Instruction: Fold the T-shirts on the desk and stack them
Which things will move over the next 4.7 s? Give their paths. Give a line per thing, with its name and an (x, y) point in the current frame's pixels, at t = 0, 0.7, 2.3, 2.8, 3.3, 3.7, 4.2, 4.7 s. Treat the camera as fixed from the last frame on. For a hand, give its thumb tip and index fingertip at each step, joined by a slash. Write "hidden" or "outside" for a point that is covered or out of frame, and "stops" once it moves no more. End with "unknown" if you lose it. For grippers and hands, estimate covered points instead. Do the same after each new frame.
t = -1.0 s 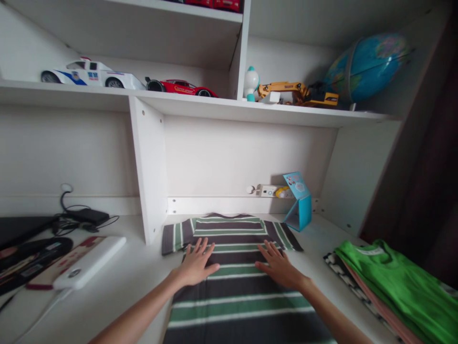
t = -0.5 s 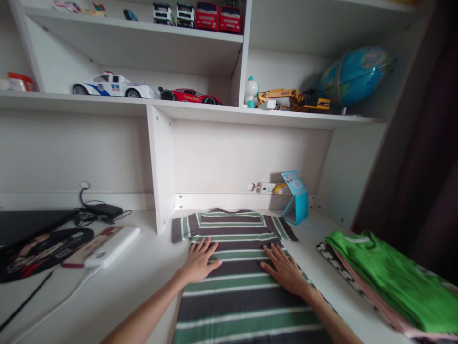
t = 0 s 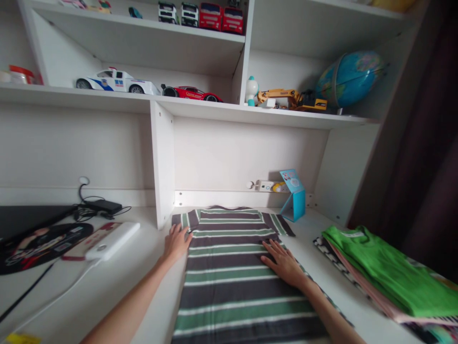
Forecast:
green and dark gray striped T-shirt: (235, 268) (234, 269) (253, 260) (249, 260) (245, 262) (241, 259) (242, 265) (249, 266)
left hand: (190, 234)/(188, 229) (178, 230)/(180, 227) (227, 201)/(227, 198) (216, 210)/(216, 205) (211, 220)/(213, 216) (210, 221)/(212, 216) (215, 221)/(214, 215) (217, 222)/(212, 215)
right hand: (262, 258)/(264, 243) (255, 264)/(251, 251) unknown

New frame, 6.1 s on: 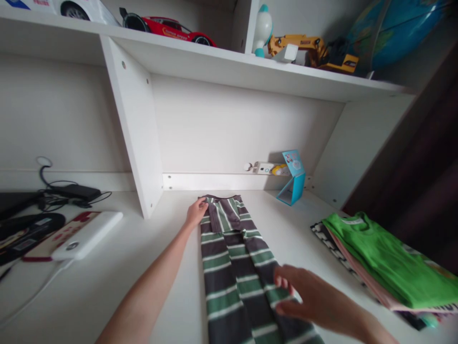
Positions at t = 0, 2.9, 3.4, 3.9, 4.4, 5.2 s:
green and dark gray striped T-shirt: (236, 260) (248, 274) (234, 236) (232, 234) (242, 196) (244, 260)
left hand: (207, 204)/(206, 199) (216, 327)/(221, 338) (211, 213)/(212, 211) (209, 209)/(209, 207) (215, 184)/(215, 181) (207, 249)/(210, 239)
right hand: (281, 302)/(277, 290) (323, 310)/(309, 300) (245, 205)/(246, 206) (245, 209)/(246, 209) (273, 214)/(270, 210) (277, 254)/(276, 250)

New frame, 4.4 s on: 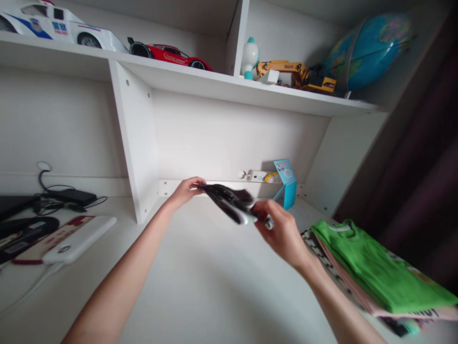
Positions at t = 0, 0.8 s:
green and dark gray striped T-shirt: (230, 202) (233, 266)
left hand: (206, 191)/(207, 187) (198, 255)/(201, 245)
right hand: (256, 218)/(253, 214) (266, 261)/(265, 257)

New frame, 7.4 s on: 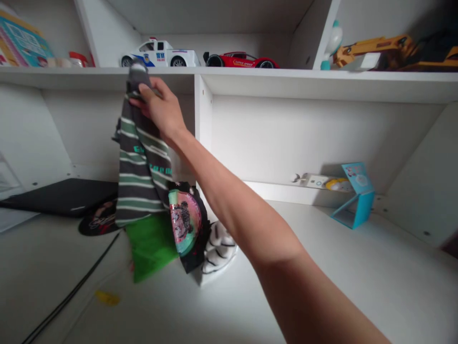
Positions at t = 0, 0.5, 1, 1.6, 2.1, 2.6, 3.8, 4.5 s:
green and dark gray striped T-shirt: (142, 162) (277, 173) (372, 248) (343, 258) hidden (359, 248) (287, 271) (291, 278)
white T-shirt with black stripes: (218, 248) (218, 248) (237, 270) (179, 235) stops
right hand: (143, 76)/(134, 93) (391, 64)/(386, 106) (442, 162)/(438, 159) (394, 178)/(389, 174) unknown

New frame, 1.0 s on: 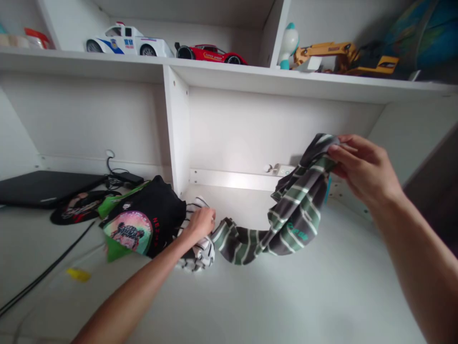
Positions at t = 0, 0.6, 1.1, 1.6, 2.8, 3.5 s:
green and dark gray striped T-shirt: (290, 215) (263, 222) (313, 162) (287, 218) (250, 247) (254, 253)
white T-shirt with black stripes: (197, 244) (140, 215) stops
left hand: (208, 213)/(211, 214) (218, 203)/(217, 187) (225, 84)/(235, 76) (232, 144)/(229, 146) (246, 230)/(245, 217) (235, 211)/(227, 202)
right hand: (326, 149)/(332, 147) (295, 160)/(295, 158) unknown

